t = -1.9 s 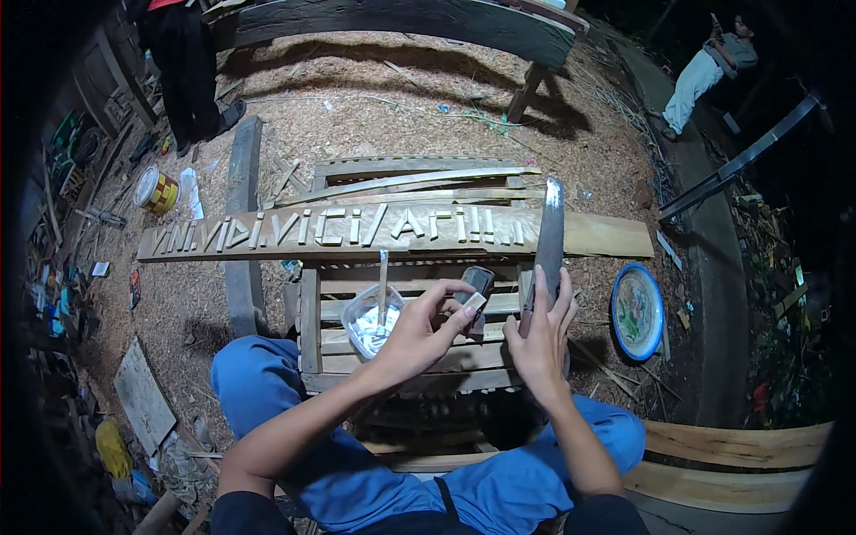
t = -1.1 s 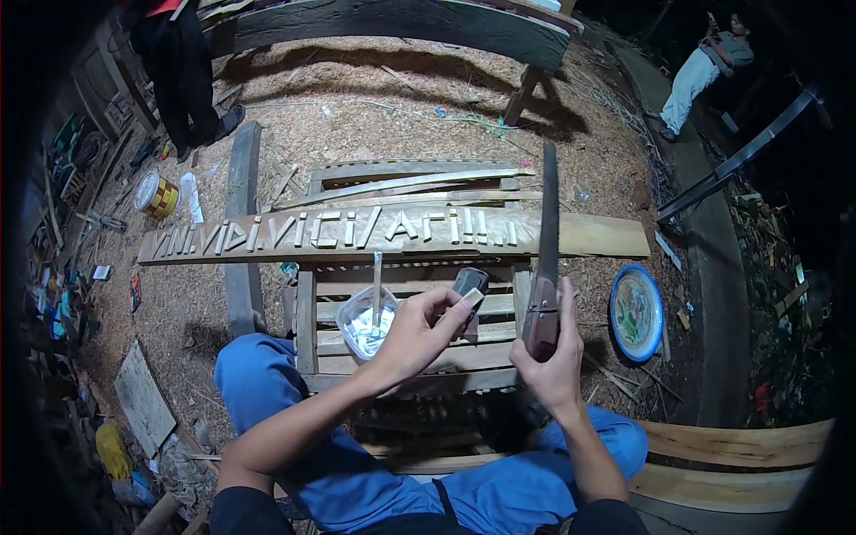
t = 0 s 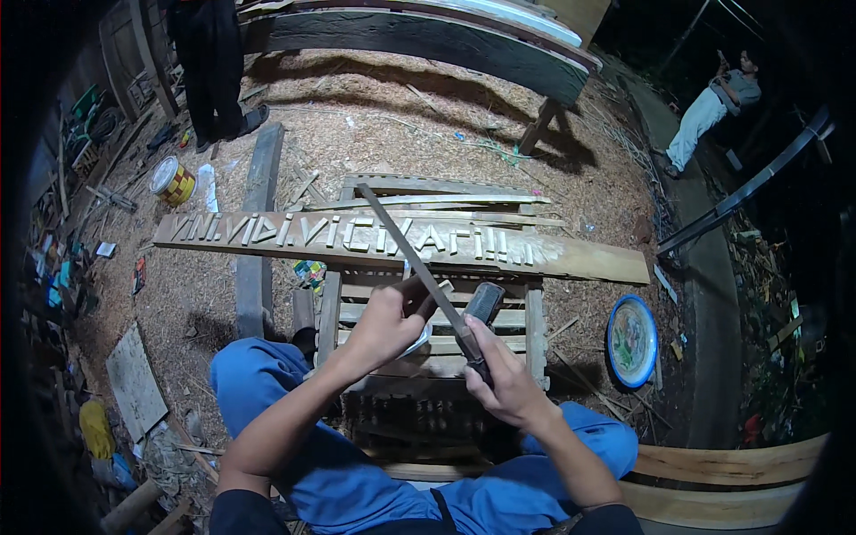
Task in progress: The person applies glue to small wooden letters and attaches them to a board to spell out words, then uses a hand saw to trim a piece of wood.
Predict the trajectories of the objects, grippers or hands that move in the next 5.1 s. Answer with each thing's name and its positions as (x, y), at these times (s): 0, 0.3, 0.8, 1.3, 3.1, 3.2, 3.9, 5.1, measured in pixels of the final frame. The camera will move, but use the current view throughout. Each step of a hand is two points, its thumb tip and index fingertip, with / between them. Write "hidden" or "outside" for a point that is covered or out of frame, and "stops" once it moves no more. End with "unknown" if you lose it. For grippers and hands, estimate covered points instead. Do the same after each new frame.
hand saw with brown handle: (432, 285) (427, 278) (429, 270) (419, 268) (423, 277) (423, 276) (421, 273) (409, 268)
small wooden strip: (443, 288) (433, 275) (431, 262) (425, 264) (427, 274) (427, 275) (404, 271) (424, 277)
left hand: (431, 299)/(436, 287) (419, 288)/(425, 272) (420, 272)/(425, 260) (416, 274)/(416, 261) (409, 291)/(417, 275) (408, 289)/(417, 273) (402, 272)/(397, 283) (408, 292)/(410, 284)
right hand: (466, 368)/(472, 315) (455, 352)/(464, 304) (450, 335)/(461, 289) (448, 341)/(458, 294) (458, 349)/(466, 308) (458, 350)/(465, 308) (457, 347)/(464, 302) (440, 340)/(444, 295)

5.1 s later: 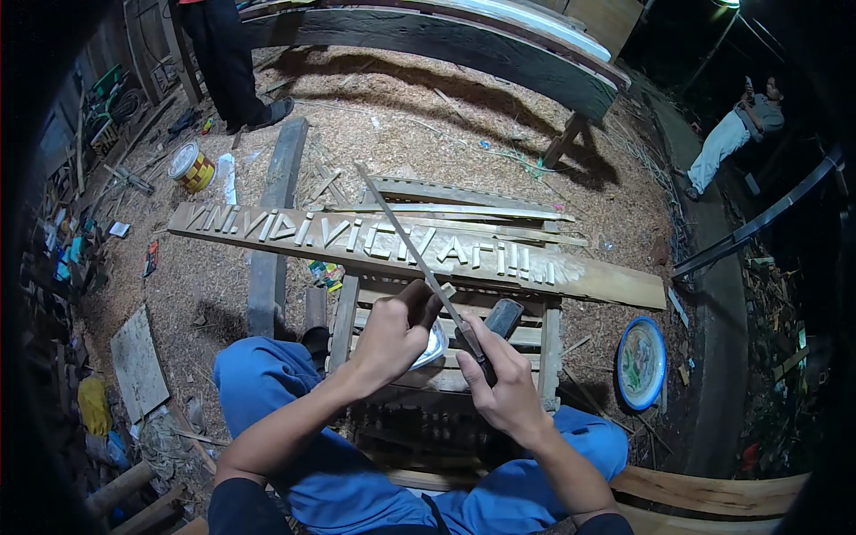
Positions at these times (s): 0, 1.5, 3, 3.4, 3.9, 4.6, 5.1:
hand saw with brown handle: (432, 281) (420, 282) (441, 283) (536, 314) (586, 377) (588, 390) (581, 389)
small wooden strip: (445, 290) (435, 280) (411, 271) hidden hidden (559, 368) (560, 371)
left hand: (429, 304)/(431, 296) (420, 297)/(423, 282) (406, 270)/(407, 280) (463, 319)/(449, 321) (540, 370)/(537, 354) (551, 371)/(561, 356) (556, 374)/(561, 362)
right hand: (458, 355)/(466, 310) (460, 362)/(467, 313) (472, 358)/(481, 314) (514, 391)/(530, 355) (584, 447)/(601, 428) (582, 452)/(602, 432) (575, 452)/(595, 432)

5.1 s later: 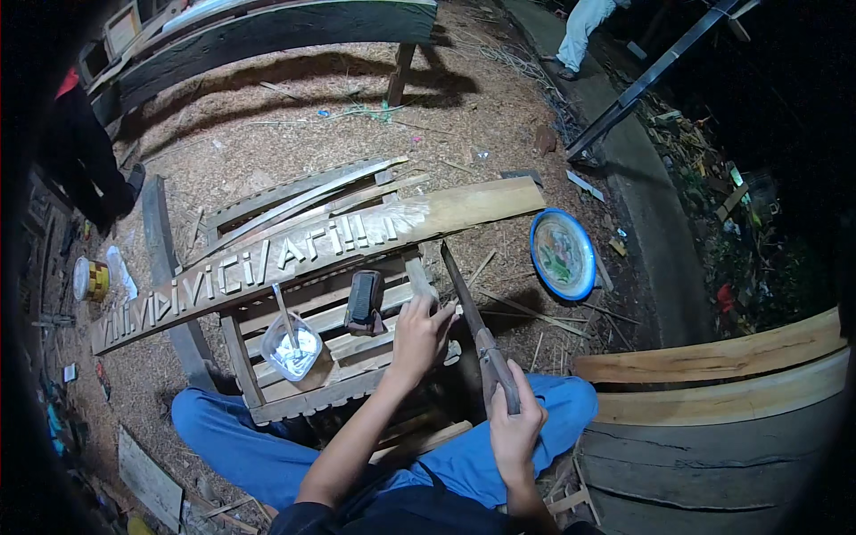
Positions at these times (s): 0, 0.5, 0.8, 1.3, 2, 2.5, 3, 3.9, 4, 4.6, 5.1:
hand saw with brown handle: (476, 325) (459, 327) (463, 341) (465, 324) (465, 332) (470, 326) (469, 323) (468, 318) (467, 325) stops
small wooden strip: (455, 310) (463, 317) (461, 320) (455, 321) (458, 313) (447, 315) (450, 331) (448, 328) (445, 327) stops
left hand: (452, 315)/(452, 302) (452, 328)/(457, 314) (448, 338)/(456, 313) (437, 343)/(445, 316) (448, 329)/(453, 309) (431, 342)/(442, 310) (435, 350)/(440, 330) (436, 345)/(445, 322) (433, 344)/(440, 324) (425, 353)/(430, 328) (426, 353)/(433, 333)
right hand: (497, 389)/(510, 361) (467, 401)/(477, 367) (468, 398)/(480, 365) (459, 391)/(475, 356) (468, 389)/(485, 364) (476, 388)/(488, 357) (481, 377)/(485, 346) (486, 368)/(489, 342) (486, 375)/(489, 347) (490, 383)/(492, 351) (481, 384)/(484, 356)

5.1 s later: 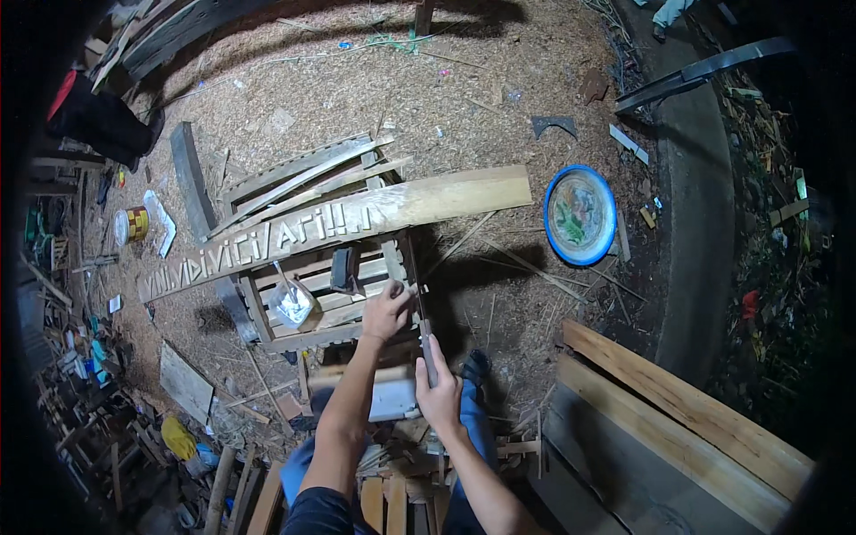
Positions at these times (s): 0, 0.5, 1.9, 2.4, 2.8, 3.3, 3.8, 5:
hand saw with brown handle: (421, 308) (419, 306) (421, 300) (420, 293) (420, 301) (416, 303) (416, 309) (415, 288)
left hand: (404, 305)/(411, 290) (407, 307)/(415, 291) (415, 295)/(418, 285) (418, 295)/(418, 287) (417, 297)/(417, 289) (418, 296)/(418, 288) (426, 293)/(426, 284) (418, 294)/(416, 288)
right hand: (420, 357)/(432, 333) (416, 355)/(430, 329) (418, 345)/(430, 324) (416, 340)/(428, 320) (413, 346)/(427, 326) stops

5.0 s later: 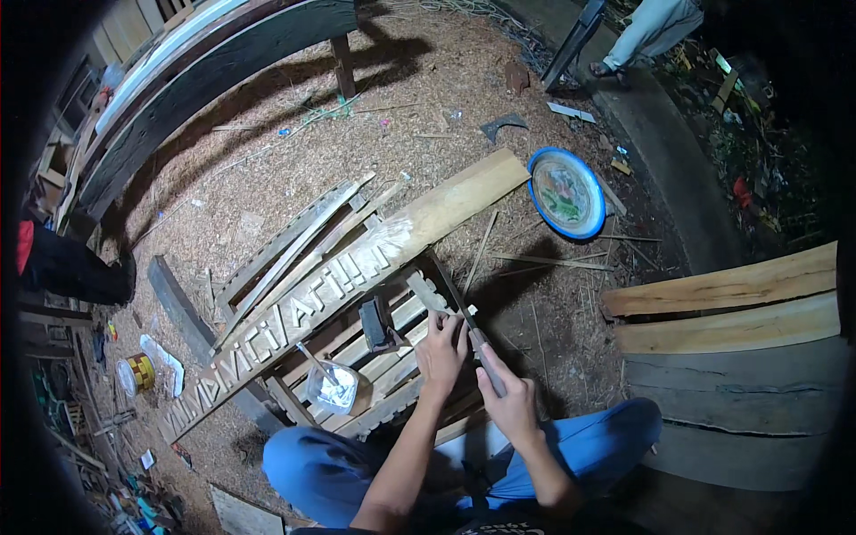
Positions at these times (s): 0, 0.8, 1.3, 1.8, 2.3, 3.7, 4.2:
hand saw with brown handle: (461, 310) (468, 321) (467, 312) (466, 314) (464, 313) (476, 337) (474, 326)
left hand: (465, 321)/(460, 316) (462, 325)/(457, 320) (459, 330)/(454, 320) (457, 324)/(453, 314) (453, 334)/(456, 311) stops
right hand: (480, 370)/(485, 343) (488, 375)/(491, 349) (488, 360)/(489, 332) (484, 361)/(485, 330) (481, 358)/(483, 331) (496, 382)/(493, 349) (488, 383)/(487, 347)

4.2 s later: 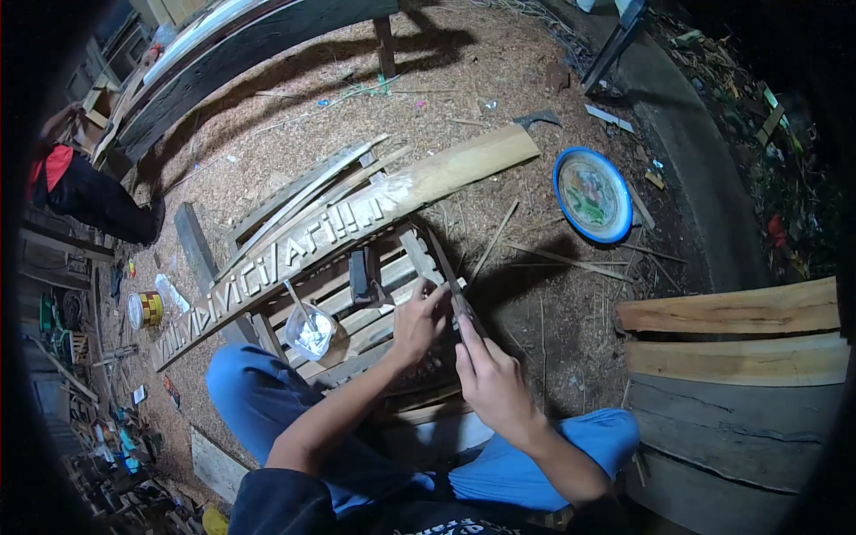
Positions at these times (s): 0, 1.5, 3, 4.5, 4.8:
right hand: (459, 351)/(464, 313) (460, 357)/(457, 325) (473, 337)/(472, 314) stops

